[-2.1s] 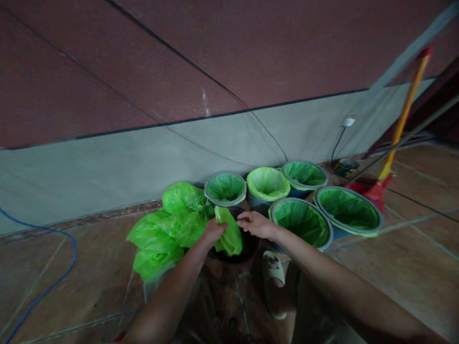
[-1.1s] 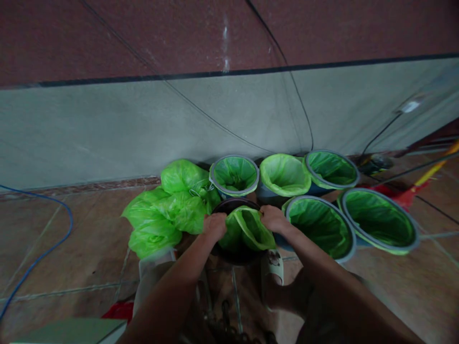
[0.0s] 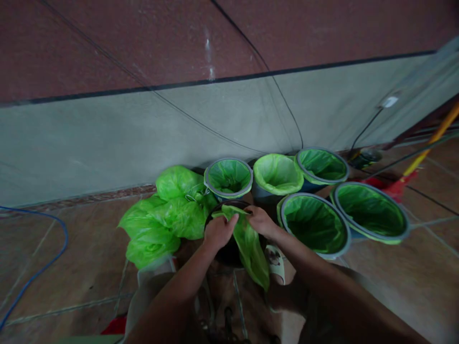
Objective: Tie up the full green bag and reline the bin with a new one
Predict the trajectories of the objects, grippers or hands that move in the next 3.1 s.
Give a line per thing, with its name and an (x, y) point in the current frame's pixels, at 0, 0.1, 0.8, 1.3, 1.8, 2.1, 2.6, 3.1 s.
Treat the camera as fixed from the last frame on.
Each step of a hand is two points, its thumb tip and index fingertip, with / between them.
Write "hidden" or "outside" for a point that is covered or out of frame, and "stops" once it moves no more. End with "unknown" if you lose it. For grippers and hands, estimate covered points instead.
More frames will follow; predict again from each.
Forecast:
green bin liner: (247, 243) (240, 247) (241, 232) (240, 241) (239, 237) (244, 236) (248, 241) (244, 244)
right hand: (248, 217)/(242, 215) (240, 222)/(235, 222) (282, 215)/(282, 217) (263, 217)/(263, 214) (265, 204)/(258, 204) (274, 215)/(272, 212) (247, 211)/(237, 201) (244, 205)/(242, 208)

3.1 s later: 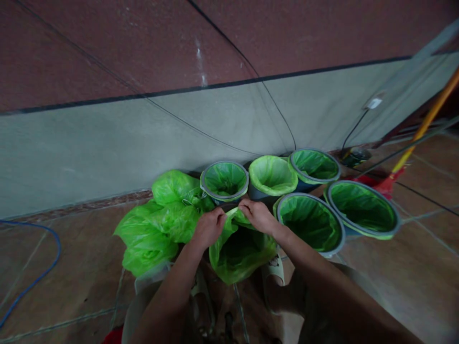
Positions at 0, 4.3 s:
green bin liner: (241, 247) (233, 239)
left hand: (225, 216)/(226, 221) (209, 266)/(208, 266)
right hand: (240, 207)/(239, 210) (264, 254)/(259, 248)

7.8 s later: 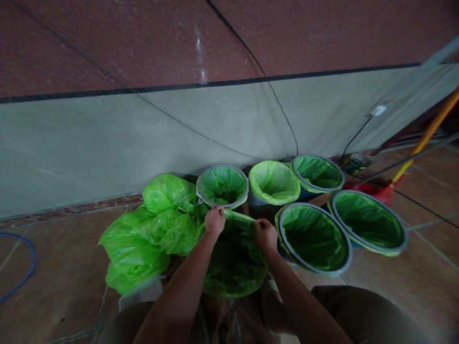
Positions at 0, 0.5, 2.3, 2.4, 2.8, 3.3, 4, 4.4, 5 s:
green bin liner: (234, 253) (235, 255) (229, 266) (230, 265) (231, 266) (234, 264) stops
dark round waste bin: (234, 257) (235, 257) (229, 269) (229, 269) (230, 269) (233, 267) stops
left hand: (222, 211)/(224, 212) (217, 209)/(218, 212) (203, 243)/(203, 236) (207, 242)/(202, 235) (216, 218)/(215, 223) (217, 230)/(214, 226) (213, 228)/(214, 227) (211, 228)/(208, 214) (209, 223)/(209, 230)

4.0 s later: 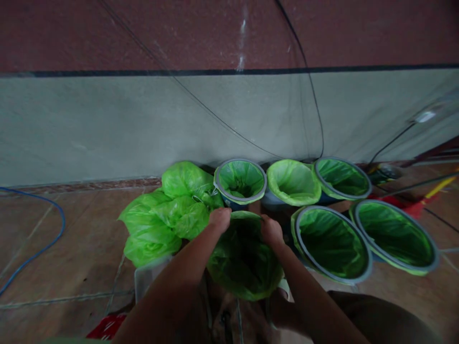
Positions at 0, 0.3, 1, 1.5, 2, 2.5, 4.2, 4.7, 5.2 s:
left hand: (228, 218)/(229, 217) (226, 218)/(224, 204) (225, 213)/(223, 219) (226, 221)/(226, 221) (225, 221)/(225, 223) (224, 217)/(221, 207) unknown
right hand: (261, 221)/(259, 221) (272, 226)/(269, 227) (230, 231)/(228, 227) (234, 234)/(232, 230) (237, 214)/(233, 215) (257, 213)/(255, 209) unknown

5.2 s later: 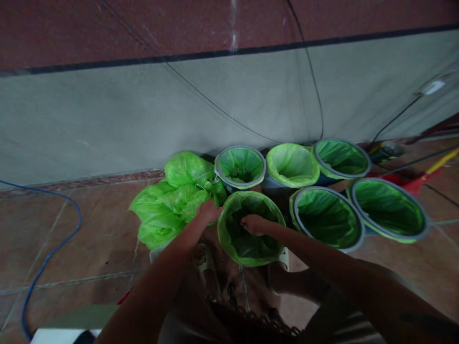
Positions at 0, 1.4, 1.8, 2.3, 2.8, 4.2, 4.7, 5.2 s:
left hand: (221, 208)/(214, 205) (228, 254)/(232, 250) (228, 254)/(233, 245) (227, 253)/(232, 242) (239, 261)/(240, 259) (247, 272)/(246, 266) (243, 270)/(243, 266) (243, 270)/(243, 267)
right hand: (245, 229)/(241, 230) (251, 254)/(252, 256) (251, 253)/(250, 249) (259, 253)/(253, 251) (252, 261)/(248, 259) (271, 253)/(266, 252) unknown

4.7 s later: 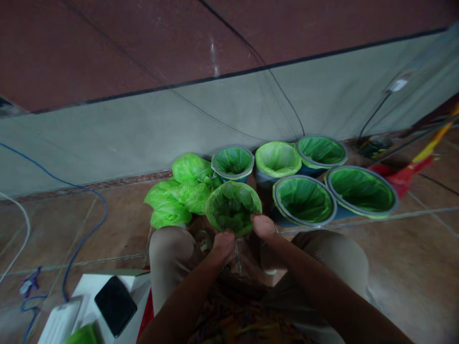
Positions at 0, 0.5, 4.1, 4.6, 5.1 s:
green bin liner: (234, 208) (233, 207) (223, 200) (224, 201) (230, 208)
dark round waste bin: (234, 214) (234, 213) (225, 204) (226, 204) (229, 209)
left hand: (230, 238)/(231, 238) (230, 239)/(231, 239) (215, 186)/(210, 185) stops

